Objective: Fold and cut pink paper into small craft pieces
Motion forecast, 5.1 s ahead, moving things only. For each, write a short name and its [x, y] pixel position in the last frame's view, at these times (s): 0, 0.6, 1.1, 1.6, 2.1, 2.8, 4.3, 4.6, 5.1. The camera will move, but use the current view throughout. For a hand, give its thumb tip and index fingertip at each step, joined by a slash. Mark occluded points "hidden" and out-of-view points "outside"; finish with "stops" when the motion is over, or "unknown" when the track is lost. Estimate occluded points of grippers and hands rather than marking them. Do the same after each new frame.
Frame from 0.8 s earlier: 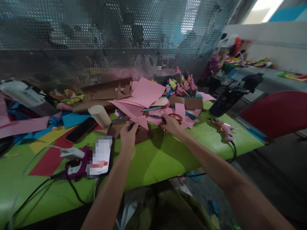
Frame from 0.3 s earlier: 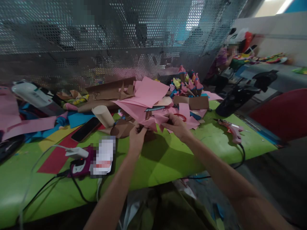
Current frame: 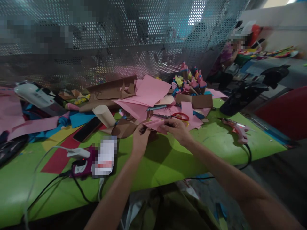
left hand: [152, 127]/[151, 124] [154, 128]/[155, 124] [154, 129]/[156, 126] [154, 128]/[155, 127] [155, 126]/[155, 127] [154, 125]/[155, 126] [155, 125]/[156, 126] stops
right hand: [160, 126]/[160, 128] [159, 127]/[161, 128] [159, 125]/[163, 128] [159, 125]/[162, 128] [160, 125]/[161, 127] [161, 124]/[164, 124] [163, 123]/[163, 121] stops

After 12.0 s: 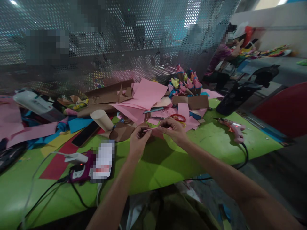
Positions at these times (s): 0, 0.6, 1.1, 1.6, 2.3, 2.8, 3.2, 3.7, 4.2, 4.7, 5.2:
left hand: [152, 131]/[149, 130] [154, 132]/[152, 132] [156, 135]/[155, 134] [153, 133]/[153, 132] [152, 131]/[150, 131] [153, 131]/[150, 131] [152, 131]/[150, 131] [153, 131]/[150, 130] [153, 131]/[150, 131] stops

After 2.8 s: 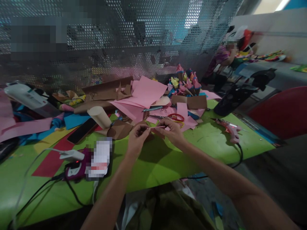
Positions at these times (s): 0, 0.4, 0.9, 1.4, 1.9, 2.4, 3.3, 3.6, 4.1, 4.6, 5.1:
left hand: [152, 129]/[149, 129] [151, 129]/[148, 129] [152, 129]/[149, 128] [152, 129]/[149, 130] [152, 130]/[149, 130] [152, 130]/[150, 131] [154, 131]/[151, 131] [155, 132]/[152, 132] stops

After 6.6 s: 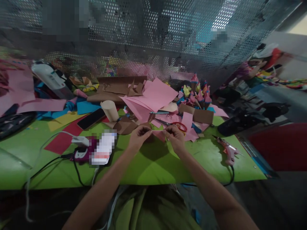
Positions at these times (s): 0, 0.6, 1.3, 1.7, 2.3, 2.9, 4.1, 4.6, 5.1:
small pink paper triangle: [159, 134] [159, 135] [158, 137] [159, 137] [159, 138] [159, 138] [155, 131] [154, 134] [152, 134]
left hand: [153, 131]/[150, 132] [152, 132]/[150, 132] [155, 134]/[154, 134] [156, 135]/[155, 136] [156, 136]/[155, 136] [156, 136]/[155, 136] [156, 133]/[158, 132] [153, 133]/[154, 133] [153, 132]/[151, 133]
right hand: [163, 131]/[164, 133] [164, 132]/[165, 134] [161, 134]/[163, 136] [159, 135]/[161, 137] [159, 135]/[160, 137] [159, 135]/[160, 137] [161, 136]/[158, 134] [159, 134]/[160, 134] [157, 136]/[159, 137]

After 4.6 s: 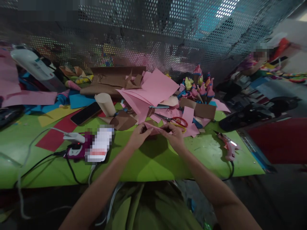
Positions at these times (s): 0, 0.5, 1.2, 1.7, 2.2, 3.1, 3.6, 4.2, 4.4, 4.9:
left hand: [152, 129]/[153, 129] [152, 127]/[150, 129] [148, 124]/[152, 124] [153, 128]/[152, 127] [152, 127]/[151, 128] [155, 129]/[153, 130] [156, 131]/[154, 131] [157, 130]/[154, 131] [156, 130]/[155, 130] [154, 131]/[156, 130]

